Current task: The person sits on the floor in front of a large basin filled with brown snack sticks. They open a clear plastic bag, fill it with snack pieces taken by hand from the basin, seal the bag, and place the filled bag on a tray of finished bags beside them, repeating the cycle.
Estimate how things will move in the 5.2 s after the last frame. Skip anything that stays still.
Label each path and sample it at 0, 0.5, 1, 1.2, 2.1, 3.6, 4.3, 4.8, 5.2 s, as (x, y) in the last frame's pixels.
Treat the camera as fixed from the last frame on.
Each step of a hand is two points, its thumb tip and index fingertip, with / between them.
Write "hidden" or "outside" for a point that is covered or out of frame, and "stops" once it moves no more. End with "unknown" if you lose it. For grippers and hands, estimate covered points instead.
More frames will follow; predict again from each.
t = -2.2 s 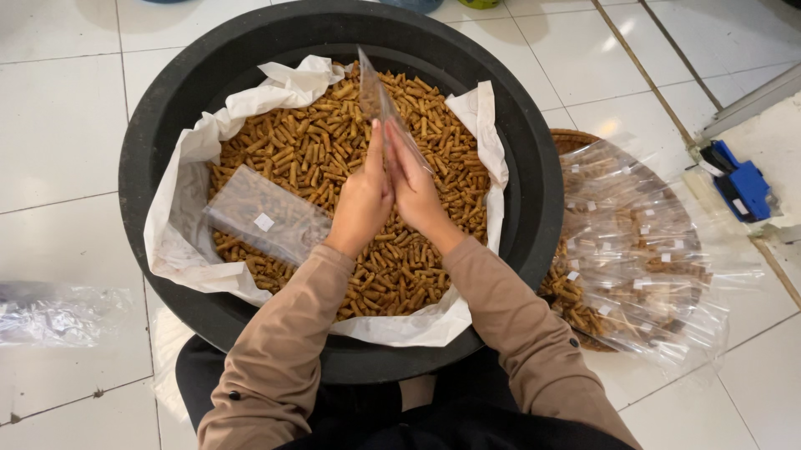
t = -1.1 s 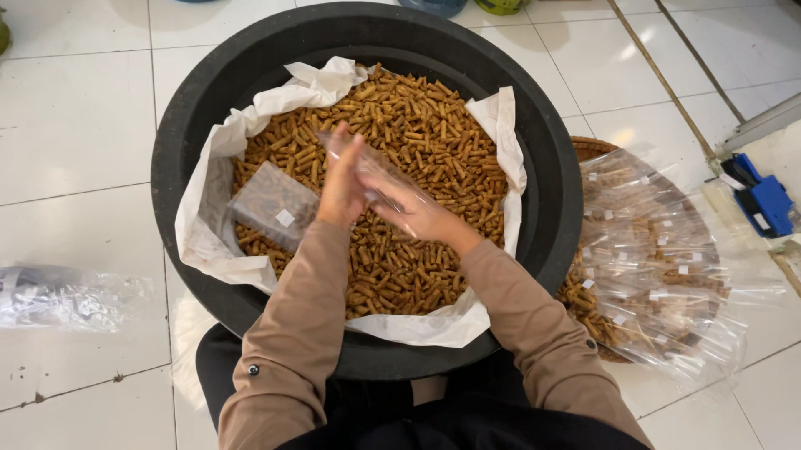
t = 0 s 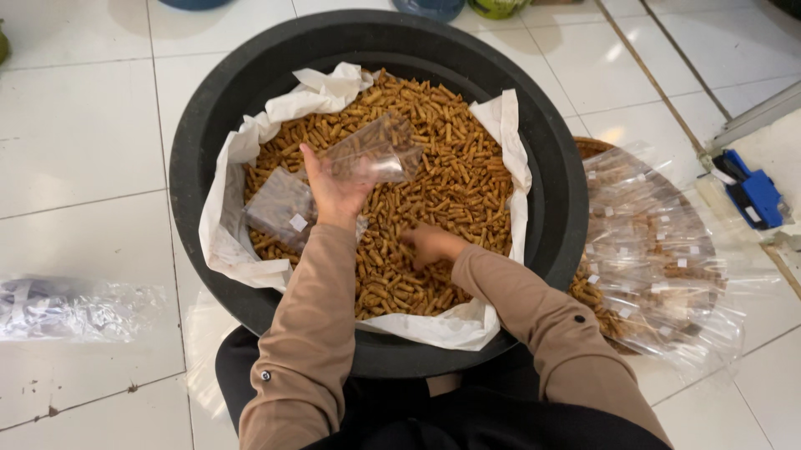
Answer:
clear plastic bag: (369, 154) (379, 165) (412, 179) (411, 178) (373, 155) (414, 187) (380, 170) (362, 152) (394, 169)
handful of brown snack sticks: hidden (450, 177) (471, 148) (463, 151) (376, 151) hidden hidden hidden hidden
handful of brown snack sticks: hidden hidden hidden hidden hidden (468, 151) (378, 169) hidden hidden
left hand: (303, 147)/(330, 158) (309, 161)/(336, 168) (347, 181)/(357, 201) (347, 182)/(357, 200) (304, 165)/(354, 150) (345, 190)/(357, 200) (318, 175)/(366, 147) (297, 187)/(321, 159) (323, 188)/(342, 182)
right hand: (418, 271)/(400, 234) (439, 175)/(439, 158) (452, 146)/(472, 129) (452, 145)/(460, 132) (417, 172)/(420, 169) (477, 137)/(482, 130) (475, 131)/(468, 134) (431, 283)/(412, 267) (467, 139)/(469, 135)

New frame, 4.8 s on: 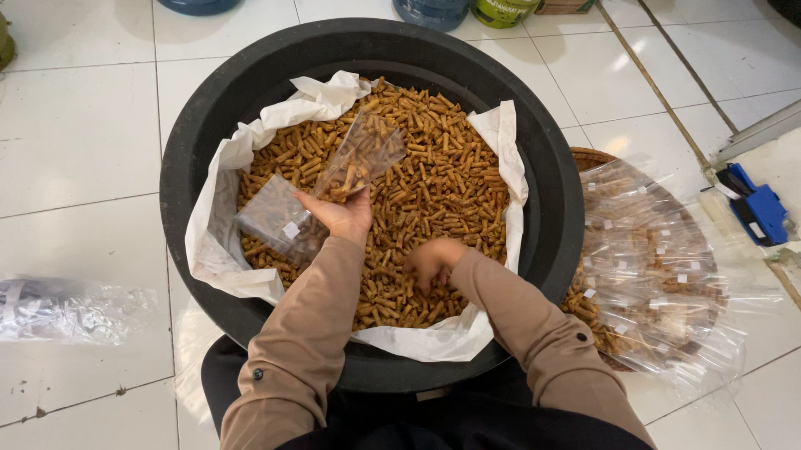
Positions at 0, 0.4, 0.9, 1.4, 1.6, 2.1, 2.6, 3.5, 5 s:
clear plastic bag: (358, 160) (390, 177) (407, 191) (388, 188) (394, 187) (513, 185) (659, 187) (615, 174) (608, 174)
clear plastic bag: (282, 219) (282, 219) (282, 219) (282, 219) (282, 219) (282, 219) (282, 219) (290, 224) (415, 213)
left hand: (291, 194)/(317, 166) (317, 195)/(338, 189) (335, 201)/(358, 196) (328, 180)/(365, 151) (344, 170)/(382, 155) (451, 226)/(458, 226) (354, 253)/(347, 214) (317, 238)/(322, 232) (452, 211)/(457, 203)
right hand: (425, 293)/(407, 276) (463, 149)/(464, 146) (472, 142)/(470, 139) (446, 217)/(433, 214) (432, 226)/(415, 193) (526, 231)/(539, 185) (655, 207)/(668, 175) (629, 161)/(626, 156) (512, 138)/(525, 124)

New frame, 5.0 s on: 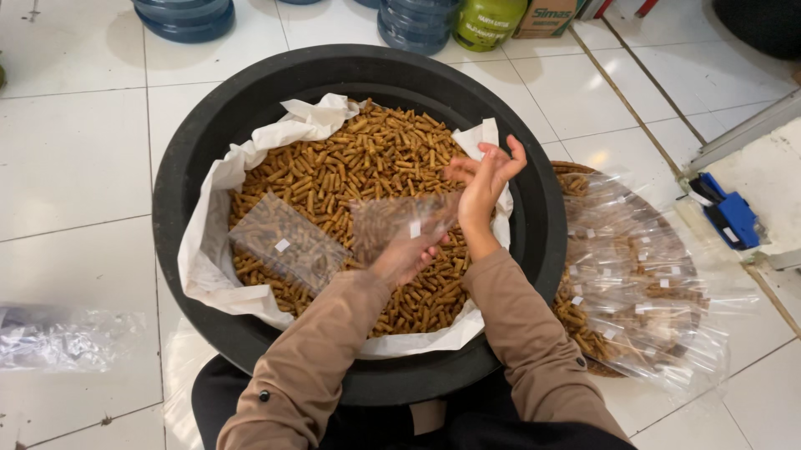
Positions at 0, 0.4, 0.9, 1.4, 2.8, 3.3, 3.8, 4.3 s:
clear plastic bag: (403, 228) (434, 222) (389, 203) (354, 166) (335, 190) (367, 195) (367, 188) (372, 192)
left hand: (440, 226)/(444, 218) (384, 200)/(416, 190) (345, 170)/(361, 196) (365, 183)/(368, 166) (261, 172)/(282, 178) (299, 180)/(317, 190) (295, 195)/(329, 205) (300, 204)/(335, 212)
right hand: (493, 154)/(505, 141) (506, 140)/(513, 140) (496, 147)/(519, 136) (383, 206)/(375, 191) (435, 170)/(437, 169) (439, 149)/(477, 141) (403, 184)/(424, 168) (415, 181)/(416, 184)

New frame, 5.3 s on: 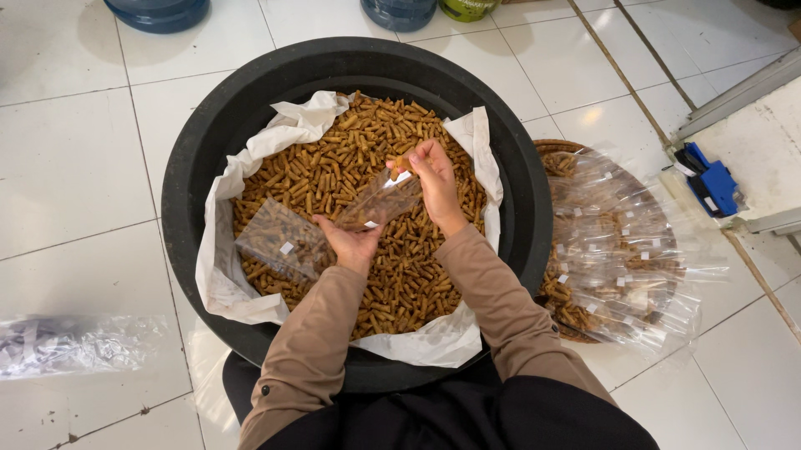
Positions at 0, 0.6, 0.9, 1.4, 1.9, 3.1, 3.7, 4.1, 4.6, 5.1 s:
clear plastic bag: (379, 202) (364, 192) (364, 191) (372, 195) (374, 196) (368, 194) (354, 180) (359, 176) (365, 187) (368, 184)
handful of brown snack sticks: (402, 166) (349, 205) (350, 206) (350, 212) hidden hidden hidden hidden hidden hidden
handful of brown snack sticks: hidden hidden hidden (427, 165) (389, 171) hidden hidden hidden hidden hidden
handful of brown snack sticks: hidden hidden hidden hidden hidden hidden hidden (411, 248) (399, 162) hidden
left hand: (309, 213)/(344, 201) (293, 210)/(326, 188) (295, 212)/(332, 191) (299, 213)/(333, 196) (302, 215)/(335, 200) (298, 212)/(330, 190) (284, 203)/(316, 181) (284, 200)/(319, 173) (298, 204)/(329, 179) (300, 193)/(335, 164)
right hand: (413, 153)/(417, 161) (395, 169)/(417, 157) (368, 226)/(376, 202) (429, 149)/(424, 146) (425, 132)/(414, 154) (420, 193)/(420, 192) (396, 226)/(387, 199) (412, 250)/(410, 249) (403, 168)/(404, 155) (400, 183)/(392, 174)

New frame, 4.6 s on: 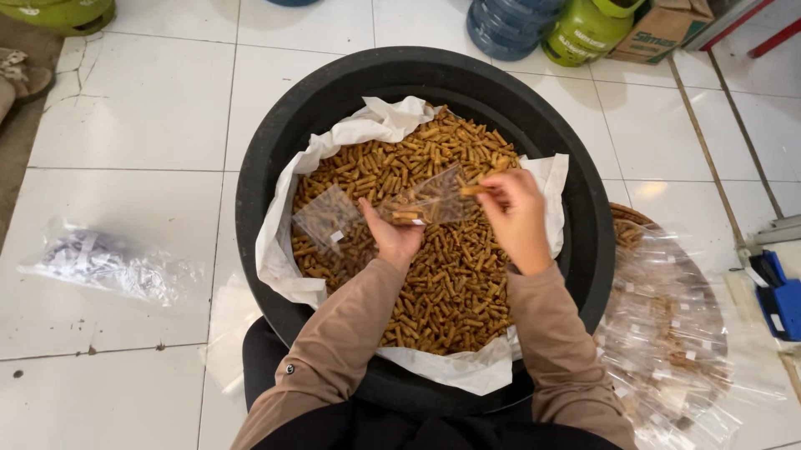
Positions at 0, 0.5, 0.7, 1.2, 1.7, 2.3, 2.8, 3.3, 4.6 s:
clear plastic bag: (428, 201) (436, 201) (430, 199) (464, 210) (576, 267) (712, 335) (642, 235) (698, 245) hidden
clear plastic bag: (332, 225) (332, 225) (332, 225) (332, 225) (332, 225) (332, 225) (327, 231) (319, 229) (491, 222)
left hand: (360, 200)/(395, 184) (366, 190)/(406, 171) (387, 164)/(413, 158) (462, 200)/(469, 201) (397, 233)/(392, 205) (368, 278)/(359, 219) (342, 243)/(336, 222) (328, 244)/(326, 240) (462, 240)/(448, 239)
right hand: (480, 197)/(485, 184) (473, 211)/(468, 200) (447, 229)/(451, 186) (485, 240)/(485, 205) (559, 215)/(571, 182) (707, 354)/(736, 327) (643, 245)/(654, 225) (704, 258)/(729, 245) (523, 216)/(510, 215)

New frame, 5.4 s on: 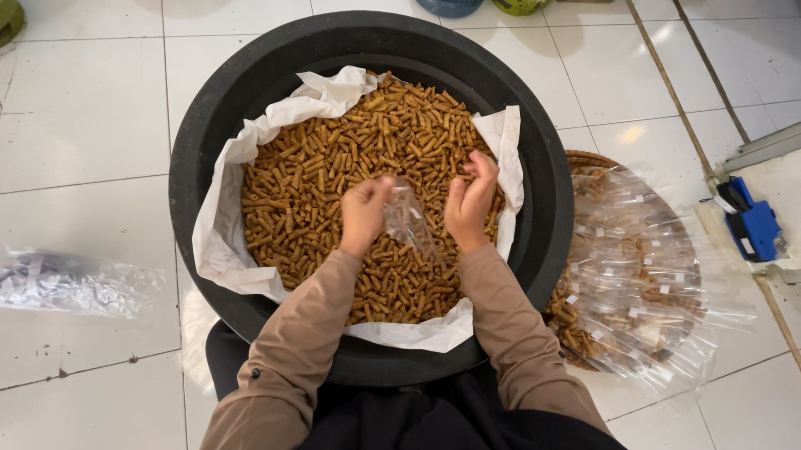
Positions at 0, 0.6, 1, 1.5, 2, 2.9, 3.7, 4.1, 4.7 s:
clear plastic bag: (409, 221) (372, 166) (398, 151) (451, 191) (396, 219) (401, 223) (327, 175) (289, 164) (279, 161)
left hand: (391, 186)/(390, 201) (378, 187)/(364, 168) (395, 217)/(374, 169) (432, 254)/(423, 196) (363, 185)/(345, 165) (379, 192)/(366, 163) (292, 157)/(276, 137) (220, 176)/(255, 153) (215, 172)/(254, 155)
right hand: (457, 177)/(472, 153) (403, 204)/(395, 178) (392, 205)/(399, 166) (434, 174)/(441, 147) (363, 230)/(366, 185) (368, 227)/(359, 192) (373, 221)/(368, 195) (411, 177)/(419, 169) (377, 104)/(362, 97)

